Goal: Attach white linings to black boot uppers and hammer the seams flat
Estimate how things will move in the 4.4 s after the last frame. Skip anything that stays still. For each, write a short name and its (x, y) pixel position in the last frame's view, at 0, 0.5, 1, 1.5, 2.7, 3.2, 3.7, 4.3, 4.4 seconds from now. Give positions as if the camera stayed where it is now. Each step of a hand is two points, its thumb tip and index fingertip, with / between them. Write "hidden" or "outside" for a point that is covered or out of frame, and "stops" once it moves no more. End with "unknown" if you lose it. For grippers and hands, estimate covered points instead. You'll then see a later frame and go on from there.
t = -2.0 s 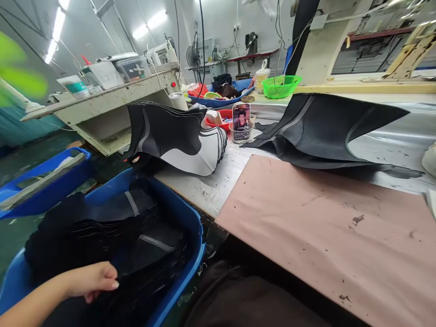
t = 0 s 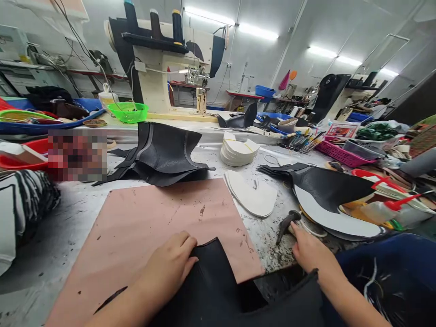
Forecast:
black boot upper: (221, 295) (210, 287) (210, 280) (210, 280) (196, 290) (196, 296) (178, 302) (184, 313) (181, 312)
hammer with wooden handle: (294, 230) (240, 234) (237, 230) (233, 232) (221, 242) (213, 244) (227, 245) (218, 262) (222, 258)
left hand: (192, 255)/(196, 253) (191, 250)/(200, 255) (186, 265)/(194, 270) (189, 258)/(195, 264) (180, 254)/(186, 265) (169, 290)/(188, 277) (127, 301)/(134, 295) (156, 276)/(168, 279) (156, 273)/(170, 283)
right hand: (299, 240)/(290, 223) (233, 237)/(229, 240) (226, 230)/(225, 236) (222, 233)/(220, 239) (216, 242)/(211, 248) (206, 247)/(205, 251) (223, 250)/(221, 262) (209, 264)/(207, 272) (213, 260)/(208, 268)

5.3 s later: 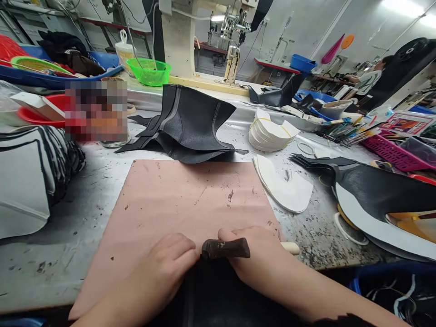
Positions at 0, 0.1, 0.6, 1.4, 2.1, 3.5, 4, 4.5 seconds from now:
black boot upper: (215, 295) (213, 295) (213, 294) (205, 302) (197, 310) (192, 315) (196, 320) (203, 313)
hammer with wooden handle: (240, 248) (239, 245) (245, 243) (236, 250) (224, 251) (209, 258) (197, 255) (223, 257)
left hand: (190, 256)/(199, 263) (187, 254)/(195, 259) (189, 266)/(199, 269) (174, 271)/(186, 273) (166, 270)/(179, 275) (148, 309)/(168, 295) (154, 322)/(171, 294) (139, 319)/(168, 294)
right hand: (232, 246)/(226, 252) (232, 246)/(225, 252) (230, 243)/(226, 251) (220, 247)/(215, 258) (215, 249)/(209, 257) (202, 253)/(194, 260) (183, 253)/(177, 259) (216, 257)/(213, 266)

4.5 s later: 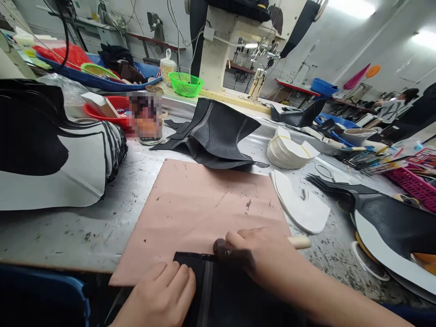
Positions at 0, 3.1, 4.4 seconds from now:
black boot upper: (228, 295) (253, 188) (251, 166)
hammer with wooden handle: (249, 251) (346, 234) (346, 234)
white U-shaped lining: (303, 206) (303, 206) (305, 189)
left hand: (176, 286)/(194, 274) (284, 252)/(287, 223) (294, 211)/(293, 212)
right hand: (240, 251)/(236, 258) (300, 214)/(302, 205) (304, 208)/(299, 205)

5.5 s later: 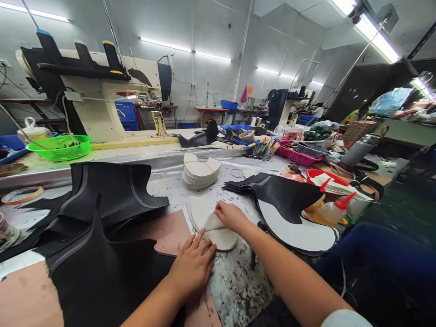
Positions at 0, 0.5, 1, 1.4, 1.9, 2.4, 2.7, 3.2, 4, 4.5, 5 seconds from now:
left hand: (211, 261)/(218, 247) (206, 260)/(214, 241) (212, 250)/(220, 245) (215, 225)/(212, 222) (213, 222)/(209, 222) (214, 225)/(210, 227) (213, 233)/(213, 235) (209, 273)/(213, 266) (213, 274)/(216, 269) (218, 277)/(218, 267) (213, 277)/(213, 272)
right hand: (214, 210)/(215, 211) (216, 226)/(218, 224) (216, 222)/(217, 220) (214, 214)/(216, 212) (214, 213)/(216, 212) (215, 217)/(221, 219) (219, 225)/(224, 230) (221, 251)/(222, 241) (223, 251)/(223, 242) (223, 242)/(221, 241) (218, 257)/(215, 236)

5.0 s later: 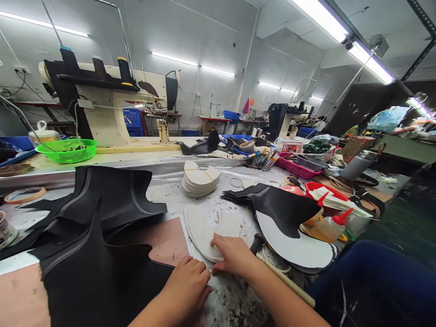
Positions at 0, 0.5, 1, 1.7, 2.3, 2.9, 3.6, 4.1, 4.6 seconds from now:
left hand: (208, 289)/(208, 284) (204, 300)/(206, 284) (206, 303)/(207, 283) (209, 300)/(209, 283) (209, 300)/(209, 283) (210, 300)/(209, 284) (210, 299)/(209, 285) (209, 300)/(209, 284) (217, 298)/(215, 282)
right hand: (214, 269)/(212, 246) (229, 240)/(217, 229) (221, 259)/(218, 260) (220, 263)/(222, 257) (219, 266)/(219, 258) (224, 256)/(222, 258) (224, 256)/(222, 256) (220, 263)/(221, 257) (219, 255)/(216, 252)

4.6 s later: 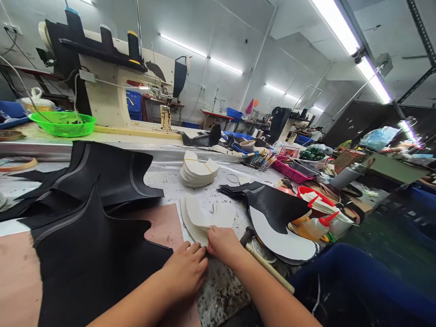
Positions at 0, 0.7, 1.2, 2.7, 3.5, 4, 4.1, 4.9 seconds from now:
left hand: (206, 279)/(205, 265) (199, 277)/(199, 262) (203, 269)/(203, 244) (212, 239)/(208, 242) (211, 240)/(209, 243) (203, 238)/(209, 236) (205, 235)/(210, 237) (200, 238)/(208, 242)
right hand: (210, 242)/(208, 239) (203, 243)/(207, 236) (206, 234)/(206, 235) (217, 237)/(210, 239) (214, 235)/(210, 238) (214, 234)/(209, 237) stops

